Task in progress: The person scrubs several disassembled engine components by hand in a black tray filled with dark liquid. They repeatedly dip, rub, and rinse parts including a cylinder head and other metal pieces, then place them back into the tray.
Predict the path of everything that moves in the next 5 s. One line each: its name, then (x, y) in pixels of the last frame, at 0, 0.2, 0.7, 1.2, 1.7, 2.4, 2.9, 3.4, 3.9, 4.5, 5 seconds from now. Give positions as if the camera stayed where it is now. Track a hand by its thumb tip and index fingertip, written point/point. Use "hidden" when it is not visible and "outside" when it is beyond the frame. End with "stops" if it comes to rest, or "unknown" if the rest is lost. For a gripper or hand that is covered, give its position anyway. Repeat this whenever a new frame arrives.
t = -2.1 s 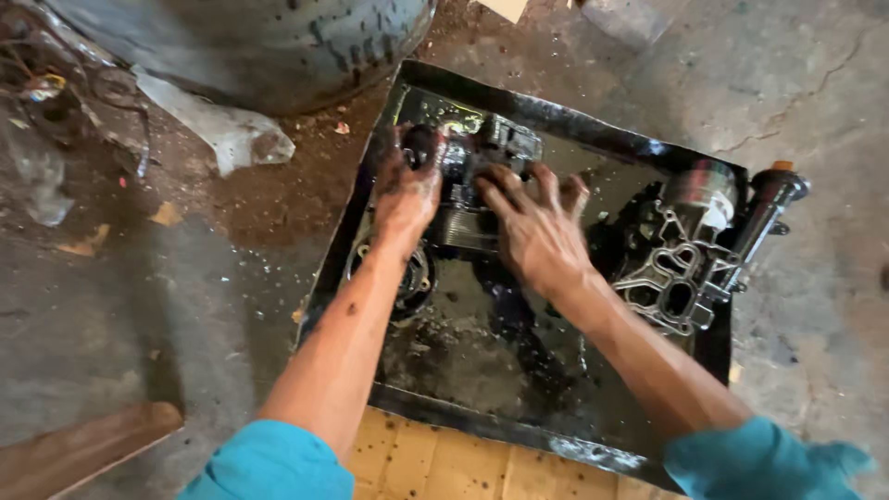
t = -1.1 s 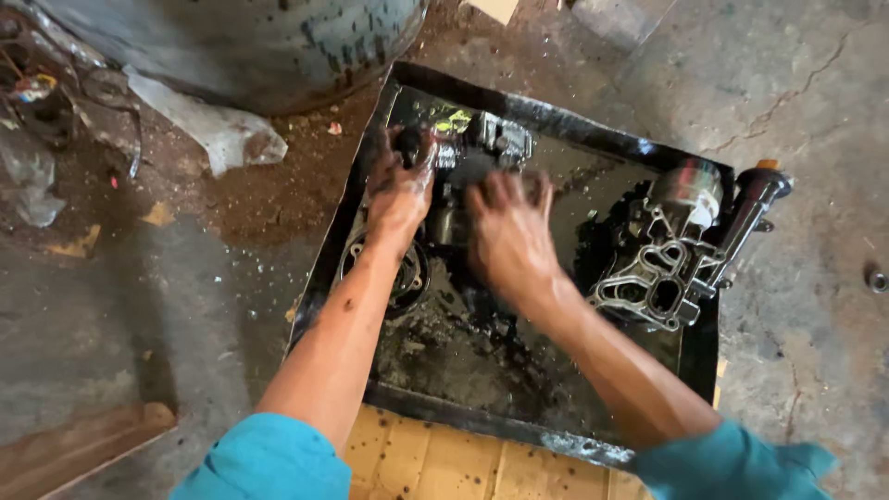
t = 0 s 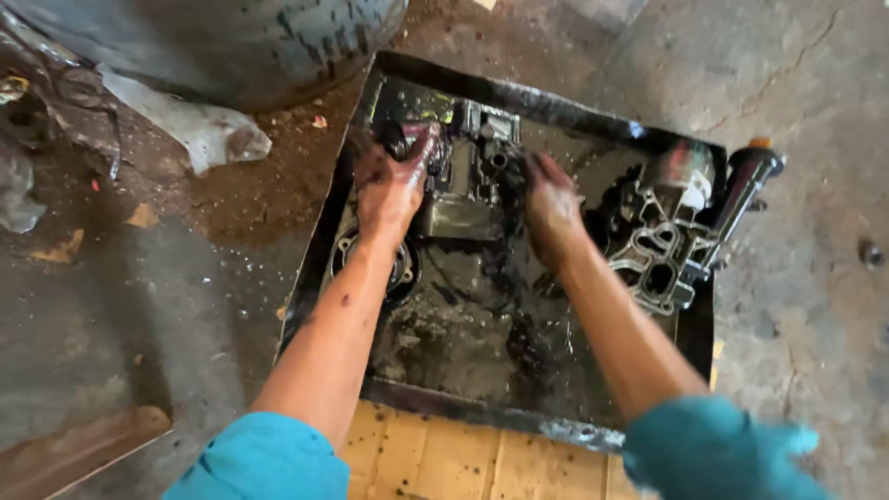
metal oil filter housing with finned cooler: (463, 174) (454, 168) (453, 170) (456, 174) (440, 167) (448, 168) (445, 170) (445, 178) (449, 171) (459, 169) (475, 182)
small dark scrubbing pad: (517, 178) (503, 208) (504, 193) (514, 169) (462, 136) (523, 139) (524, 203) (477, 127) (498, 137) (525, 176) (588, 216)
left hand: (416, 161)/(414, 128) (414, 156)/(405, 144) (416, 150)/(400, 119) (413, 159)/(397, 128) (418, 155)/(399, 119) (411, 160)/(414, 124) (412, 153)/(392, 117) (377, 142)/(392, 127) (419, 157)/(421, 133) (420, 141)/(394, 112) (487, 134)/(495, 107)
right hand: (517, 179)/(520, 162) (504, 204)/(503, 189) (516, 194)/(516, 183) (515, 189)/(509, 175) (478, 184)/(456, 146) (549, 165)/(544, 143) (537, 213)/(536, 181) (505, 134)/(487, 110) (523, 132)/(514, 113) (545, 215)/(539, 182) (572, 370)/(579, 332)

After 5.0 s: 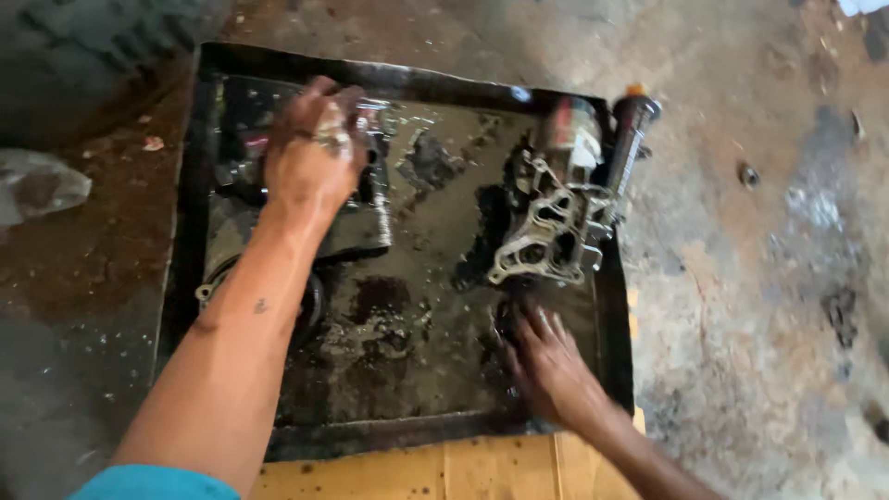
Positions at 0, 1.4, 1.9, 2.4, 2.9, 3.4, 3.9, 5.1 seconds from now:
metal oil filter housing with finned cooler: (347, 187) (406, 147) (406, 147) (385, 236) (377, 219) (387, 202) (358, 175) (408, 214)
flat metal scraper plate: hidden (721, 352) (629, 316) (542, 282) (460, 250) (480, 176) (432, 106) (423, 127)
left hand: (350, 130)/(352, 98) (463, 260)/(477, 216) (465, 246)/(474, 214) (392, 182)/(380, 166) (364, 177)/(343, 153) (378, 141)/(370, 106) (345, 186)/(296, 119) (408, 229)/(350, 157)
right hand: (500, 357)/(500, 315) (722, 369)/(701, 352) (657, 480)/(645, 439) (647, 392)/(636, 338) (466, 288)/(455, 254) (498, 180)/(492, 171) (424, 96)/(421, 91) (414, 118)/(423, 119)

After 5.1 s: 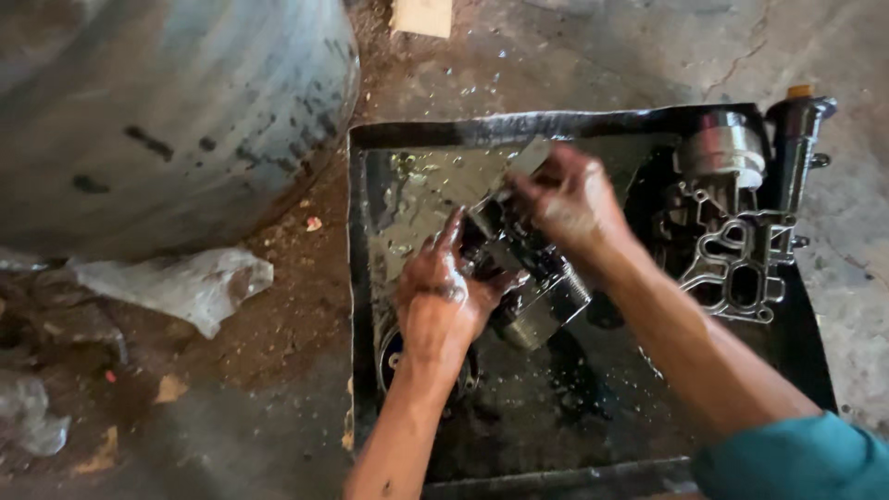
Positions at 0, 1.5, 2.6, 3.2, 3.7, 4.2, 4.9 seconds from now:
metal oil filter housing with finned cooler: (521, 264) (506, 252) (495, 256) (506, 249) (520, 214) (510, 227) (508, 216)
flat metal scraper plate: (525, 167) (527, 152) (473, 164) (585, 151) (642, 179) (614, 194) (604, 205)
left hand: (521, 278)/(452, 208) (510, 269)/(443, 195) (493, 260)/(433, 189) (498, 252)/(449, 243) (473, 286)/(457, 184) (466, 279)/(449, 190) (468, 277)/(448, 185)
right hand: (515, 160)/(523, 158) (511, 165)/(509, 154) (475, 181)/(472, 167) (572, 168)/(565, 163) (647, 195)/(662, 153) (605, 208)/(611, 205) (595, 219)/(589, 210)

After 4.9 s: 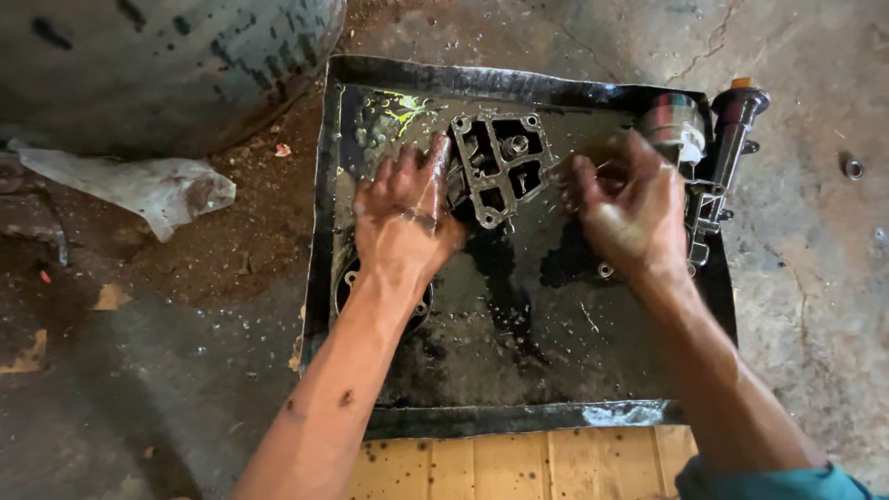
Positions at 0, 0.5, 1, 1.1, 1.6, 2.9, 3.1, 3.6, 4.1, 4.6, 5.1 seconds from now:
flat metal scraper plate: (581, 167) (579, 170) (565, 177) (580, 164) (602, 173) (591, 146) (596, 159) (578, 146) (580, 143) (555, 160) (591, 157)
left hand: (442, 230)/(436, 136) (456, 229)/(442, 134) (456, 228)/(441, 134) (454, 228)/(442, 135) (438, 225)/(440, 141) (443, 223)/(439, 140) (445, 218)/(440, 142) (448, 215)/(439, 139) (447, 220)/(435, 136) (446, 210)/(432, 131) (440, 219)/(429, 132)
right hand: (571, 177)/(566, 171) (565, 181)/(585, 167) (566, 183)/(566, 175) (562, 181)/(561, 175) (578, 179)/(579, 182) (584, 161)/(589, 149) (591, 164)/(595, 149) (561, 170)/(563, 165) (559, 172)/(569, 155) (551, 169)/(553, 167) (567, 182)/(581, 163)

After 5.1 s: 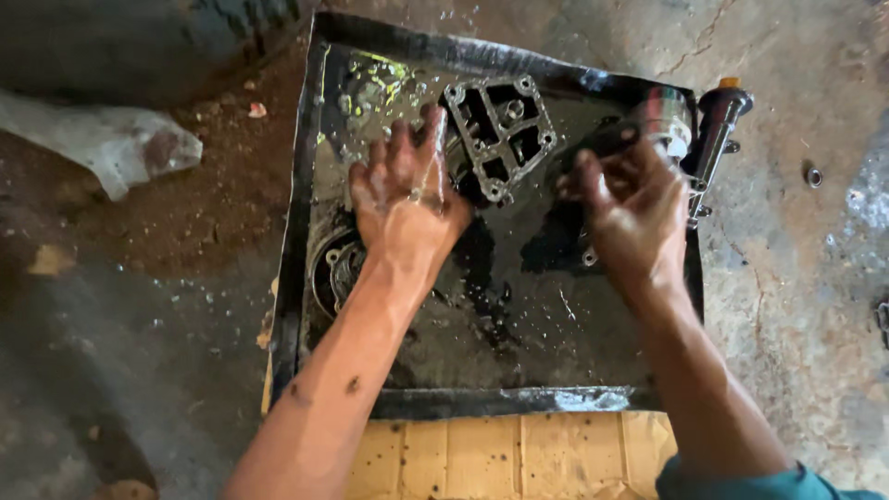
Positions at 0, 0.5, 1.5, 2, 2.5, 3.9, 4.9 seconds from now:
metal oil filter housing with finned cooler: (489, 143) (490, 139) (495, 137) (487, 137) (487, 134) (480, 116) (515, 123)
flat metal scraper plate: (600, 143) (537, 158) (566, 165) (511, 198) hidden (553, 120) (556, 145)
left hand: (434, 199)/(429, 106) (442, 199)/(427, 106) (437, 187)/(433, 102) (439, 202)/(423, 104) (437, 190)/(430, 106) (485, 200)/(447, 151) (476, 155)/(458, 117)
right hand: (574, 167)/(588, 149) (540, 172)/(553, 141) (554, 175)/(604, 141) (529, 223)/(509, 196) (529, 222)/(491, 190) (532, 136)/(531, 118) (561, 158)/(558, 137)

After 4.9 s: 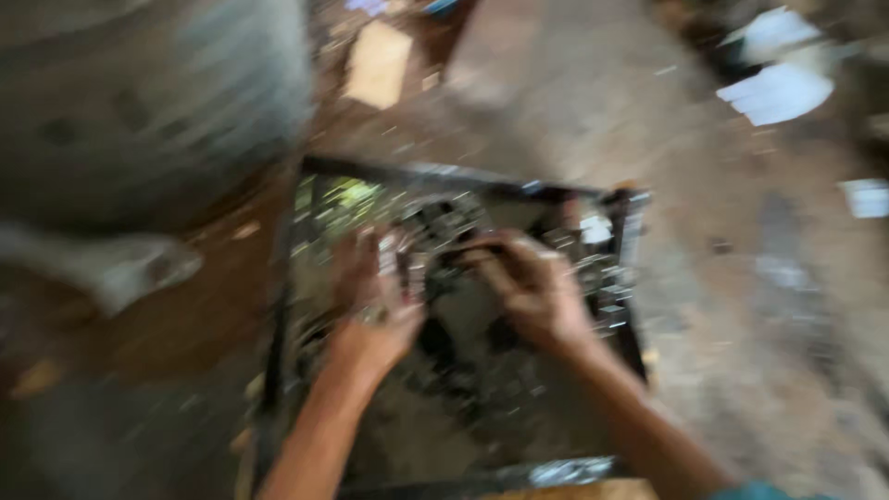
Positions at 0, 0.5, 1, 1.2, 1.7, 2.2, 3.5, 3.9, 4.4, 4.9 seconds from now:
metal oil filter housing with finned cooler: (438, 236) (434, 239) (428, 240) (416, 245) (413, 239) (418, 244) (409, 225) (414, 246) stops
flat metal scraper plate: (469, 250) (463, 247) (456, 245) (453, 244) (446, 247) (439, 250) hidden (473, 227) (481, 200) (459, 216)
left hand: (410, 264)/(393, 236) (446, 300)/(387, 222) (436, 295)/(379, 224) (441, 292)/(373, 224) (444, 294)/(376, 223) (444, 298)/(384, 227) (426, 304)/(357, 230) (436, 299)/(367, 223) (434, 296)/(374, 218) (430, 296)/(372, 217)
right hand: (475, 259)/(470, 244) (474, 309)/(433, 271) (461, 299)/(435, 282) (457, 255)/(450, 227) (419, 261)/(403, 258) (452, 258)/(439, 241) (444, 295)/(408, 266) (468, 239)/(475, 227) (459, 210)/(471, 215) (445, 220)/(459, 221)

